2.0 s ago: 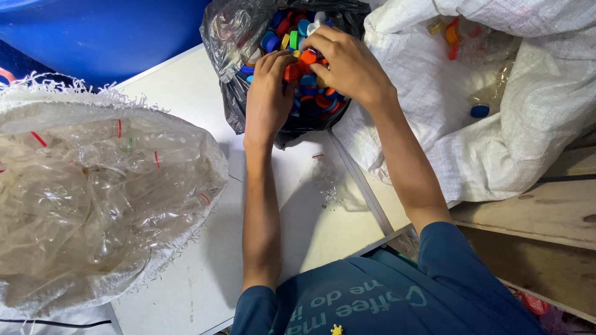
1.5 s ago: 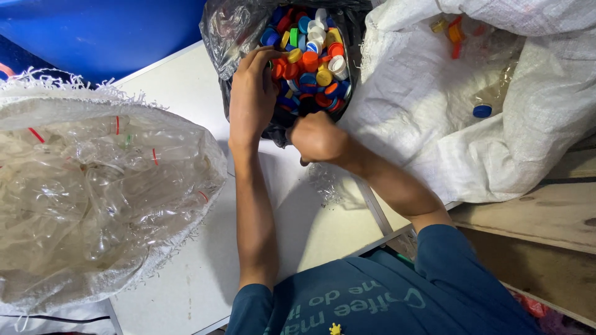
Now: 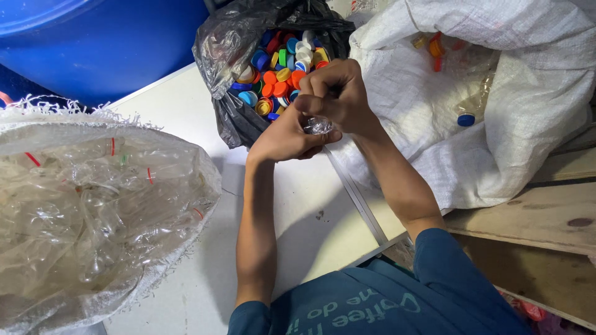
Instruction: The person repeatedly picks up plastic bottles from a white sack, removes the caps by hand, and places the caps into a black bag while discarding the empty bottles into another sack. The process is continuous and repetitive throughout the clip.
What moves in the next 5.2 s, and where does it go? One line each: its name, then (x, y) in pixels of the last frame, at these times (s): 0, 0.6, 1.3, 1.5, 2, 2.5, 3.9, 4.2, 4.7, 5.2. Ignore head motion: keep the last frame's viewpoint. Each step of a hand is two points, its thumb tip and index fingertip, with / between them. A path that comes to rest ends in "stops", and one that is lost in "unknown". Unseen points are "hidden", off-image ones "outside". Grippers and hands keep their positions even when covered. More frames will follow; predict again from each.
small crumpled clear plastic bottle: (319, 122) (316, 66) (310, 113) (305, 113) (285, 88) (291, 89) (286, 90) (292, 91) (284, 119) (231, 95)
left hand: (338, 138)/(327, 125) (322, 95)/(296, 61) (330, 133)/(323, 128) (330, 115)/(325, 127) (320, 97)/(295, 73) (306, 87)/(299, 87) (324, 93)/(295, 74) (315, 87)/(302, 84) (296, 88)/(309, 95) (254, 81)/(249, 88)
right hand: (297, 98)/(337, 101) (317, 35)/(322, 44) (339, 35)/(345, 89) (350, 44)/(342, 88) (311, 57)/(330, 68) (306, 67)/(331, 94) (318, 51)/(326, 76) (312, 47)/(322, 69) (301, 80)/(319, 93) (292, 68)/(285, 51)

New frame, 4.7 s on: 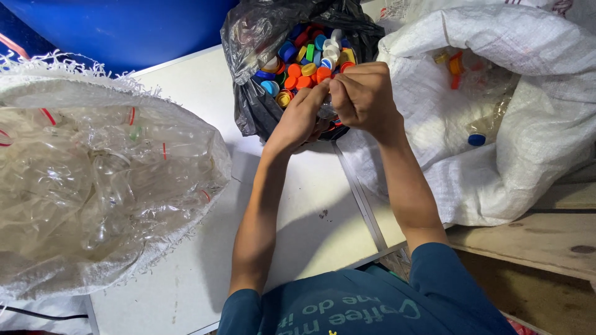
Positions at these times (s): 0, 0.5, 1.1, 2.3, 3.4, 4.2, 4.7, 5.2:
small crumpled clear plastic bottle: (328, 108) (304, 64) (196, 155) hidden hidden hidden hidden hidden
frayed white sack of clear bottles: (107, 186) (107, 186) (107, 186) (72, 203) (32, 215) outside (57, 201) (56, 201)
left hand: (321, 83)/(332, 92) (286, 69)/(277, 76) (129, 165)/(106, 159) outside outside (124, 185)/(58, 156) (218, 179)/(211, 169) (207, 175)/(204, 165)
right hand: (333, 75)/(347, 91) (328, 61)/(321, 43) (226, 155)/(223, 136) outside (23, 207)/outside (155, 106)/(141, 83) (158, 127)/(166, 131) (183, 108)/(196, 117)

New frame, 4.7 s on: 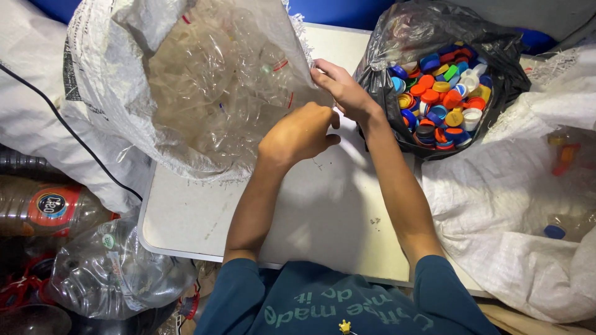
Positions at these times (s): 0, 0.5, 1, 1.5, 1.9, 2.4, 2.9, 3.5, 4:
clear plastic bottle with orange neck ring: hidden hidden hidden hidden hidden hidden hidden (573, 186) (464, 139)
large orange bottle cap: hidden hidden hidden hidden hidden hidden hidden outside (490, 123)
frayed white sack of clear bottles: (210, 82) (210, 82) (205, 85) (224, 95) stops
left hand: (337, 139)/(334, 127) (336, 130)/(336, 120) (333, 135)/(334, 122) (360, 154)/(361, 140) (459, 222)/(470, 213) (513, 225)/(545, 186) (510, 186)/(531, 153) (584, 203)/(590, 180) (460, 154)/(464, 116)
right hand: (312, 70)/(310, 77) (348, 66)/(352, 79) (359, 77)/(362, 89) (393, 101)/(399, 95) (541, 183)/(537, 183) (560, 164)/outside (516, 162)/(535, 153) (560, 268)/(568, 225) (518, 118)/(529, 111)

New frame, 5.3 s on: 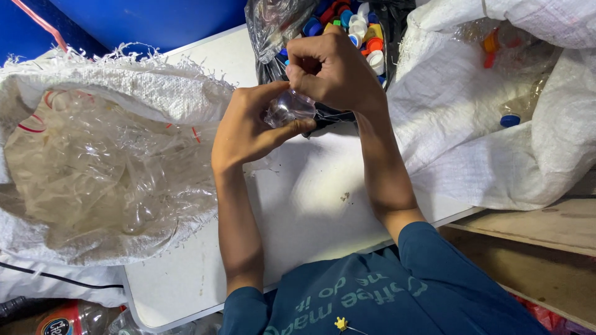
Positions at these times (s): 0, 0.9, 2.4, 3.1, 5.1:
clear plastic bottle with orange neck ring: (289, 110) (282, 137) (318, 158) (326, 171) hidden
large orange bottle cap: hidden (323, 85) (359, 36) (366, 33) (360, 22)
frayed white sack of clear bottles: (107, 167) (107, 167) (107, 167) (107, 167) (144, 175)
left hand: (315, 127)/(302, 98) (284, 121)/(314, 101) (340, 87)/(338, 46) (326, 167)/(329, 148) (17, 269)/outside
right hand: (289, 73)/(307, 77) (329, 112)/(313, 88) (358, 42)/(359, 20) (349, 41)/(350, 19) (18, 201)/outside

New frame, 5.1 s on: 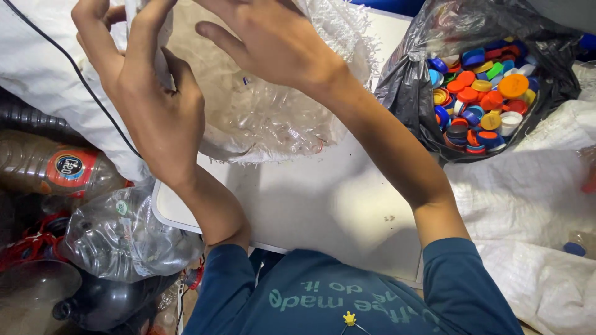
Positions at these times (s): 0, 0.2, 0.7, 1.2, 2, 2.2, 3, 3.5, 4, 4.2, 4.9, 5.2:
red-orange bottle cap: hidden hidden hidden hidden hidden hidden hidden hidden hidden hidden outside (578, 119)
frayed white sack of clear bottles: (251, 79) (248, 77) (244, 53) (250, 51) (255, 57) (269, 64) stops
left hand: (172, 86)/(169, 9) (180, 84)/(181, 25) (360, 141)/(377, 116) (324, 129)/(330, 117) (335, 155)/(345, 138) (390, 175)/(402, 159) (575, 183)/outside (569, 177)/outside (565, 176)/outside (568, 185)/outside outside (574, 140)/(574, 115)
right hand: (208, 29)/outside (278, 62)/(260, 31) (365, 110)/(376, 80) (361, 119)/(355, 105) (407, 88)/(415, 71) (428, 103)/(446, 81) (590, 177)/outside (590, 168)/outside (587, 167)/outside (592, 186)/outside (579, 184)/outside outside

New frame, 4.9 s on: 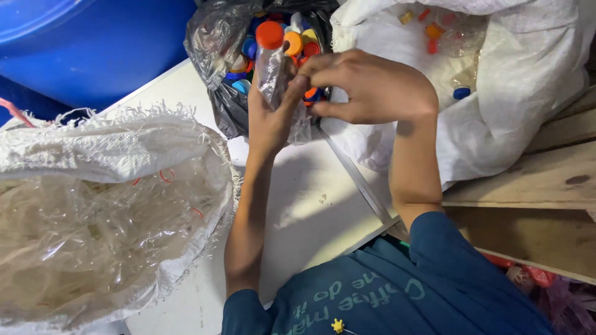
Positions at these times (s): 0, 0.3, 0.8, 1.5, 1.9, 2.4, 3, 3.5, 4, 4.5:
clear plastic bottle with red neck ring: (277, 88) (251, 109) (231, 118) (246, 153) (250, 150) (277, 170) (275, 179) (275, 179) (289, 172) (287, 171)
red-orange bottle cap: (270, 35) (273, 83) (273, 85) (273, 87) (268, 86) (274, 66) (272, 58) (277, 64) hidden hidden
left hand: (302, 81)/(288, 54) (284, 98)/(271, 81) (269, 110)/(259, 102) (258, 114)/(294, 127) (264, 122)/(266, 104) (283, 151)/(297, 138) (274, 98)/(259, 75) (279, 103)/(269, 98) (297, 174)/(292, 154) (284, 145)/(283, 148)
right hand: (317, 120)/(304, 92) (270, 42)/(258, 42) (229, 92)/(274, 83) (255, 101)/(276, 82) (279, 102)/(257, 85) (276, 73)/(262, 55) (274, 63)/(264, 50) (284, 60)/(271, 45) (268, 86)/(254, 68) (275, 84)/(265, 62)

